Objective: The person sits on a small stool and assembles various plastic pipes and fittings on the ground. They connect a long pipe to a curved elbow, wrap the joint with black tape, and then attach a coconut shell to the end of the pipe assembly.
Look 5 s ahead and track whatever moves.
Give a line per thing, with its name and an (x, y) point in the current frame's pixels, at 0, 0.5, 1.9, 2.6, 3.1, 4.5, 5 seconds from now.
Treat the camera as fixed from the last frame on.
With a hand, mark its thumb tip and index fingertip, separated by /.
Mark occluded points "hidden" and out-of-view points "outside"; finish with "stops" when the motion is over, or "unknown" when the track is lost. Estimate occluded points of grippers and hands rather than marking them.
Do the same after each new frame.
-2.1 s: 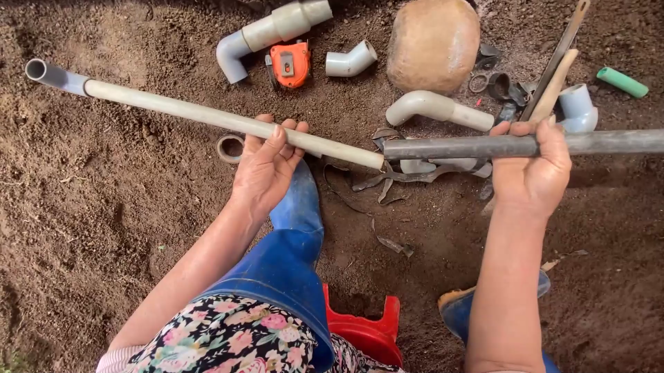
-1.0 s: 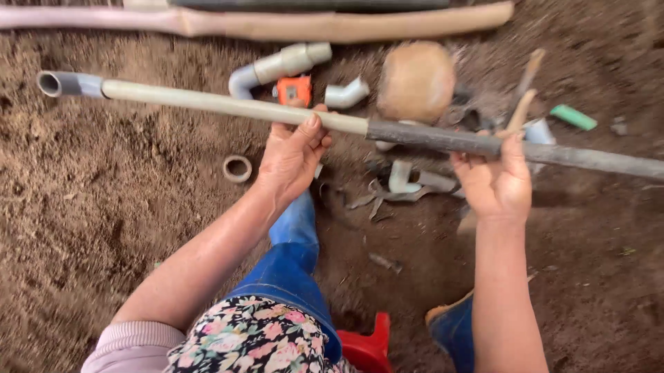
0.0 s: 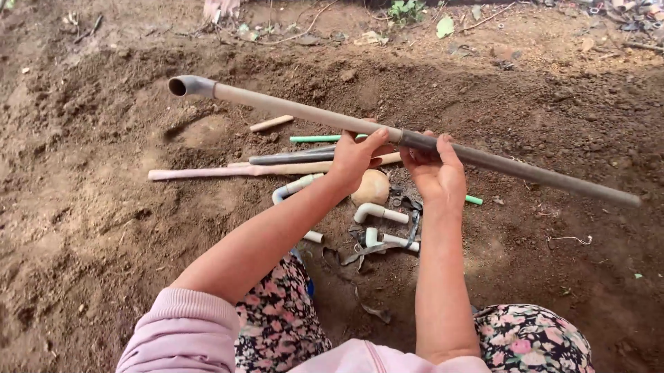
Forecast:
white pipe with grey-blue elbow: (285, 107) (293, 110) (290, 124) (286, 157) (273, 168) (243, 158) (229, 167)
long dark grey pipe: (519, 169) (543, 180) (554, 193) (537, 183) (519, 161) (425, 108) (392, 101)
left hand: (387, 131)/(372, 123) (390, 130)/(377, 131) (368, 126)/(373, 150) (386, 169)/(379, 145) (377, 168)/(359, 174) (334, 135)/(317, 141) (316, 119)/(301, 120)
right hand: (442, 135)/(444, 136) (431, 145)/(440, 143) (410, 160)/(429, 152) (398, 171)/(407, 160) (408, 165)/(416, 154) (398, 192)/(395, 193) (347, 171)/(346, 156)

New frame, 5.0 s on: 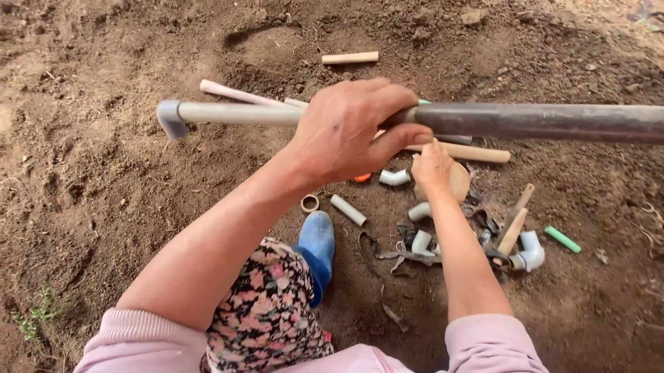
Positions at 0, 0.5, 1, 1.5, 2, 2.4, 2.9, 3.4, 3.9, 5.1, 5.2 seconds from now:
white pipe with grey-blue elbow: (285, 115) (287, 121) (329, 116) (334, 107) (358, 145) (377, 125) stops
long dark grey pipe: (555, 121) (553, 111) outside (587, 202) (534, 219) (526, 200) stops
long pinkish-tan flexible hose: (285, 105) (411, 143) (523, 370) outside outside hidden hidden outside outside hidden hidden
black rubber strip: (381, 285) (381, 285) (381, 285) (381, 285) (381, 285) (381, 285) (381, 285) (381, 285) (381, 285) (543, 251) (571, 251)
left hand: (429, 133)/(403, 120) (434, 126)/(419, 101) (480, 148)/(443, 139) (452, 161)/(438, 146) (465, 244)/(457, 230) (482, 282)/(484, 254) (496, 256)/(495, 236) (495, 253)/(492, 248) (454, 256)/(443, 246) (575, 180)/(583, 169) (597, 182)/(597, 166)
right hand: (421, 156)/(427, 135) (428, 157)/(426, 152) outside/(662, 288) (663, 328)/(645, 335) outside/(658, 321) (516, 287)/(526, 262) (521, 281)/(536, 269) (511, 278)/(521, 270) (558, 292)/(565, 300) (541, 293)/(584, 250) (533, 293)/(620, 228)

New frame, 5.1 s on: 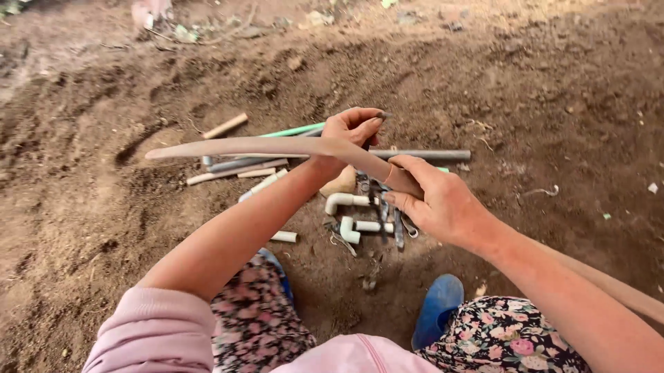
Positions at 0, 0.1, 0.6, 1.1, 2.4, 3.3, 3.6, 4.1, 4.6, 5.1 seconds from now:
long pinkish-tan flexible hose: (392, 174) (380, 169) (397, 163) (392, 168) (388, 183) (367, 196) (379, 198) (381, 197) (390, 175) (402, 162)
black rubber strip: (378, 171) (375, 155) (360, 195) (366, 191) (379, 185) (371, 185) (360, 182) (382, 195) (392, 171) (401, 165)
left hand: (382, 125)/(383, 117) (381, 117)/(379, 109) (382, 148)/(384, 152) (380, 156)/(384, 158) (384, 163)/(384, 171) (376, 172)/(369, 177) (296, 175)/(299, 166) (291, 111)/(287, 109) (393, 190)/(385, 161) (381, 185)/(379, 187)
right hand: (387, 194)/(393, 156) (373, 193)/(389, 131) (390, 188)/(402, 127) (389, 189)/(388, 142) (390, 197)/(386, 173) (375, 196)/(361, 189) (393, 203)/(381, 192) (390, 215)/(377, 188) (382, 201)/(379, 163) (398, 187)/(403, 148)

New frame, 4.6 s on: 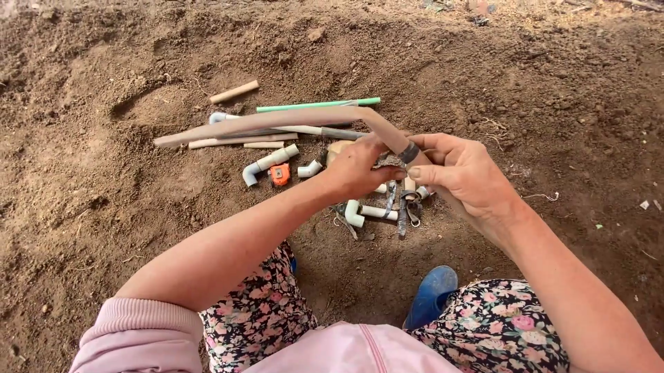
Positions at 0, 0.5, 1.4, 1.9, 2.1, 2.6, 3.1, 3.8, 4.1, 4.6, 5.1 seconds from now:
long pinkish-tan flexible hose: (411, 154) (423, 144) (376, 194) (359, 198) (358, 198) (376, 194) (414, 163) (427, 148) (412, 157) (378, 189) (368, 190)
black rubber strip: (409, 153) (416, 149) (367, 186) (358, 183) (353, 187) (374, 191) (412, 163) (417, 152) (407, 157) (375, 180) (372, 179)
left hand: (409, 171)/(403, 142) (396, 166)/(393, 168) (382, 157)/(370, 156) (365, 152)/(354, 153) (367, 149)/(357, 130) (337, 98)/(329, 84) (392, 183)/(386, 153) (395, 177)/(391, 182) (393, 167)/(385, 177) (380, 145)/(379, 159) (374, 152)/(372, 164)
right hand: (401, 179)/(400, 142) (415, 168)/(425, 131) (376, 205)/(376, 192) (371, 197)/(352, 188) (370, 196)/(356, 190) (385, 211)/(376, 188) (404, 191)/(399, 159) (417, 171)/(420, 149) (408, 176)/(413, 151) (386, 199)/(384, 181) (386, 190)/(363, 175)

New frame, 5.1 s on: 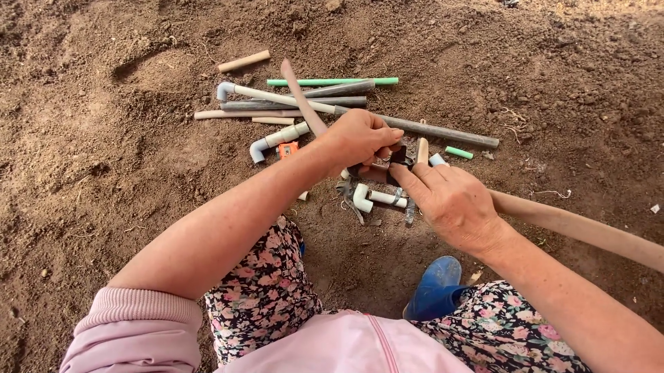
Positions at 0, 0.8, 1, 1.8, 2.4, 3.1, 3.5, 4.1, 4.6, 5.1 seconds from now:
long pinkish-tan flexible hose: (394, 175) (424, 161) (443, 148) (422, 92) (410, 88) (394, 85) (402, 86) (417, 90) (409, 95) (398, 103)
black rubber strip: (396, 164) (424, 161) (439, 147) (418, 92) (407, 89) (391, 83) (400, 84) (411, 94) (407, 96) (391, 109)
left hand: (402, 134)/(398, 147) (403, 179)/(399, 177) (422, 171)/(406, 142) (406, 100)/(406, 102) (405, 104)/(404, 104) (405, 85)/(392, 104) (407, 96)/(397, 100) (399, 115)/(396, 117) (398, 108)/(401, 113) (397, 91)/(390, 111)
right hand: (413, 177)/(390, 159) (420, 189)/(418, 153) (425, 179)/(431, 139) (418, 120)/(411, 73) (409, 111)/(417, 87) (413, 115)/(405, 83) (412, 108)/(410, 81) (417, 109)/(424, 81) (411, 121)/(428, 105) (400, 127)/(412, 107)

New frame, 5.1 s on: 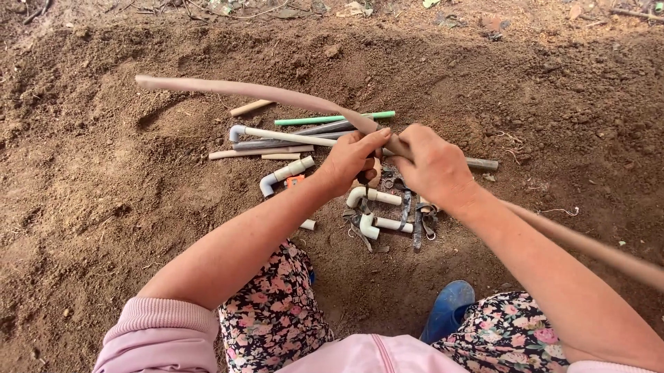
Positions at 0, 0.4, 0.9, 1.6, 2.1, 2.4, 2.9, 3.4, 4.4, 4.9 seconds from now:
long pinkish-tan flexible hose: (390, 140) (403, 129) (400, 131) (415, 122) (398, 129) (389, 139) (411, 121) (408, 124) (401, 132) (422, 121)
black rubber strip: (384, 145) (401, 130) (398, 132) (410, 125) (396, 129) (385, 138) (405, 124) (404, 126) (399, 132) (418, 123)
left hand: (388, 130)/(384, 147) (394, 146)/(395, 144) (393, 145)/(393, 147) (396, 147)/(396, 146) (393, 141)/(393, 141) (396, 132)/(390, 146) (386, 143)/(385, 142) (395, 142)/(396, 139) (394, 139)/(393, 141) (389, 153)/(387, 147)
right hand: (394, 160)/(403, 142) (401, 150)/(401, 141) (405, 154)/(412, 136) (421, 143)/(417, 132) (405, 149)/(414, 128) (396, 154)/(399, 141) (418, 133)/(411, 124) (406, 143)/(414, 119) (401, 149)/(400, 149) (425, 131)/(425, 134)

